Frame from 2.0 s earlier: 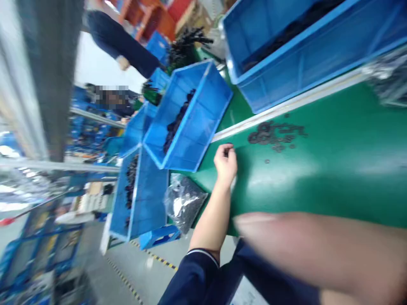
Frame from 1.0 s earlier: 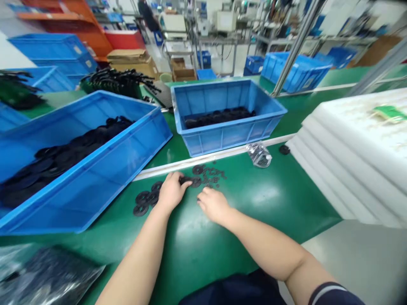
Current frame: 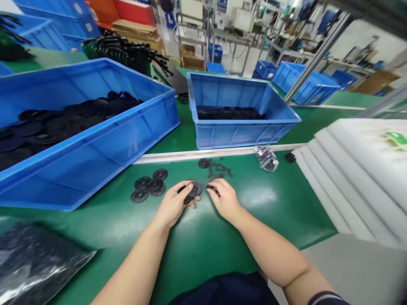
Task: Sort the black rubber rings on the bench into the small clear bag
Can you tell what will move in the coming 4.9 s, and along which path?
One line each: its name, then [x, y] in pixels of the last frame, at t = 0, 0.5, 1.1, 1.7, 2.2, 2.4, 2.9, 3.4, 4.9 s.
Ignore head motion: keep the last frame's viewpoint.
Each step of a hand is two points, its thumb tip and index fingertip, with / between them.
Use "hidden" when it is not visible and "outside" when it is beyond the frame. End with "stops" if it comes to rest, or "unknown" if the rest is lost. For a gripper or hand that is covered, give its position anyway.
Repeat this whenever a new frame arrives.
stack of black discs: [192, 191] [198, 192] [173, 187] [186, 188] [185, 188] [190, 187] [198, 192] [200, 193] hidden
left hand: [196, 185]/[196, 184] [204, 190]/[203, 193] [181, 182]/[178, 182] [192, 194]/[185, 188] [190, 182]/[185, 183] [194, 183]/[189, 183] [204, 190]/[201, 190] [203, 190]/[200, 192] unknown
right hand: [208, 190]/[206, 187] [203, 195]/[197, 194] [214, 188]/[216, 176] [220, 187]/[218, 182] [221, 186]/[221, 185] [222, 185]/[220, 184] [204, 196]/[200, 195] [206, 196]/[206, 184] [225, 177]/[224, 176]

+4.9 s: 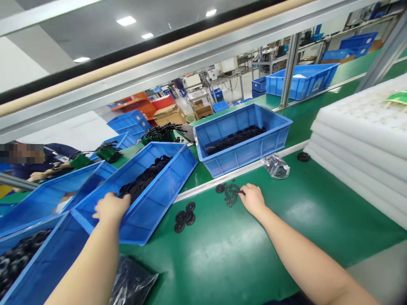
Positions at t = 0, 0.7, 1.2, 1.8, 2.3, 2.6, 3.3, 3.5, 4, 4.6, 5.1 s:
stack of black discs: hidden [212, 203] [201, 217] [212, 222] [208, 218] [173, 220] [198, 216] [204, 219] [213, 220] [201, 220] [186, 218]
right hand: [240, 195]/[240, 193] [240, 195]/[239, 196] [221, 220]/[218, 220] [218, 225]/[217, 221] [222, 218]/[222, 213] [233, 210]/[236, 205] [231, 211]/[233, 210] [229, 212]/[231, 212] [217, 222]/[215, 223] [226, 206]/[230, 193] [225, 201]/[230, 186]

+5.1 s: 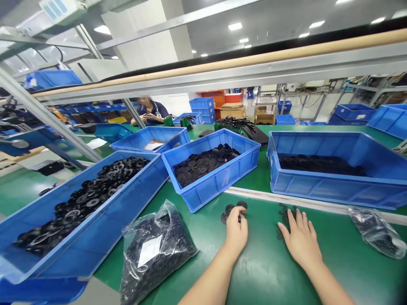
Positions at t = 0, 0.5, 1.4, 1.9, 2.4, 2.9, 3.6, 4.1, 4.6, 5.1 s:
stack of black discs: [240, 215] [245, 211] [240, 221] [256, 226] [260, 230] [265, 234] [255, 220] hidden hidden hidden
stack of black discs: hidden hidden hidden hidden hidden hidden hidden hidden [247, 213] [273, 235]
left hand: [245, 214]/[246, 212] [247, 221]/[250, 217] [241, 231]/[240, 219] [264, 228]/[259, 231] [266, 225]/[265, 230] [271, 229]/[269, 235] [263, 221]/[260, 226] [208, 161]/[197, 155] [249, 217]/[249, 208] [278, 236]/[276, 239]
right hand: [281, 224]/[290, 211] [279, 227]/[278, 215] [294, 237]/[289, 233] [297, 238]/[293, 236] [301, 232]/[295, 235] [293, 233]/[288, 233] [283, 234]/[279, 220] [290, 234]/[292, 231] [293, 237]/[290, 234] [273, 242]/[268, 240]

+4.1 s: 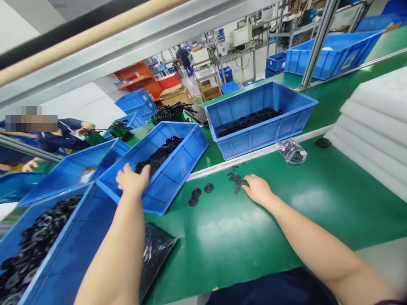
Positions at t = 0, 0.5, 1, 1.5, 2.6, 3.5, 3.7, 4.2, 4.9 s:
stack of black discs: hidden [208, 188] [225, 194] [226, 194] [193, 193] [217, 192] [222, 194] [219, 196] [176, 200]
left hand: [143, 164]/[128, 163] [211, 190]/[209, 184] [226, 193]/[230, 195] [225, 194]/[230, 196] [195, 191]/[191, 191] [216, 189]/[215, 188] [224, 193]/[222, 190] [222, 192]/[220, 194] [179, 197]/[177, 196]
right hand: [242, 185]/[244, 182] [245, 186]/[244, 185] [228, 198]/[224, 200] [234, 197]/[231, 198] [235, 192]/[233, 189] [230, 192]/[230, 191] [225, 199]/[225, 196] [229, 195]/[225, 193] [244, 184]/[243, 184]

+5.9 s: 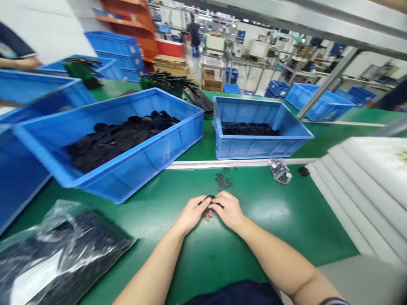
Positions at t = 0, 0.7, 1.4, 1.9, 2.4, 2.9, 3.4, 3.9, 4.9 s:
small clear plastic bag: [280, 171] [280, 171] [280, 171] [278, 170] [256, 173] [250, 171] stops
stack of black discs: [209, 201] [163, 155] hidden hidden hidden hidden hidden hidden hidden
small black rubber ring: hidden hidden hidden hidden [189, 201] [214, 198] [216, 198] stops
left hand: [212, 200]/[212, 209] [172, 152]/[172, 148] [78, 168]/[69, 167] unknown
right hand: [209, 204]/[207, 206] [211, 195]/[213, 197] [215, 191]/[214, 195] [281, 179]/[280, 175] [254, 184]/[252, 182] [253, 181]/[250, 179] [217, 201]/[214, 203] [218, 201]/[213, 200] [218, 202]/[218, 204]

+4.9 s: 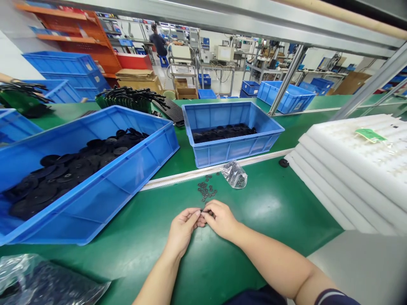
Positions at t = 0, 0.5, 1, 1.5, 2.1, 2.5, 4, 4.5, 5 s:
small black rubber ring: [202, 211] [202, 211] [195, 209] [194, 207] [195, 207] hidden [195, 207] stops
left hand: [202, 212]/[202, 211] [203, 212]/[203, 212] [196, 209]/[194, 208] [194, 210]/[195, 206] [191, 208]/[192, 207] [197, 210]/[200, 209] [42, 281]/outside unknown
right hand: [203, 214]/[203, 215] [204, 214]/[201, 217] [220, 186]/[217, 186] [210, 179]/[208, 178] [220, 187]/[217, 185] [210, 196]/[211, 195] [220, 194]/[213, 189] [217, 196]/[211, 193] [222, 194]/[216, 185]

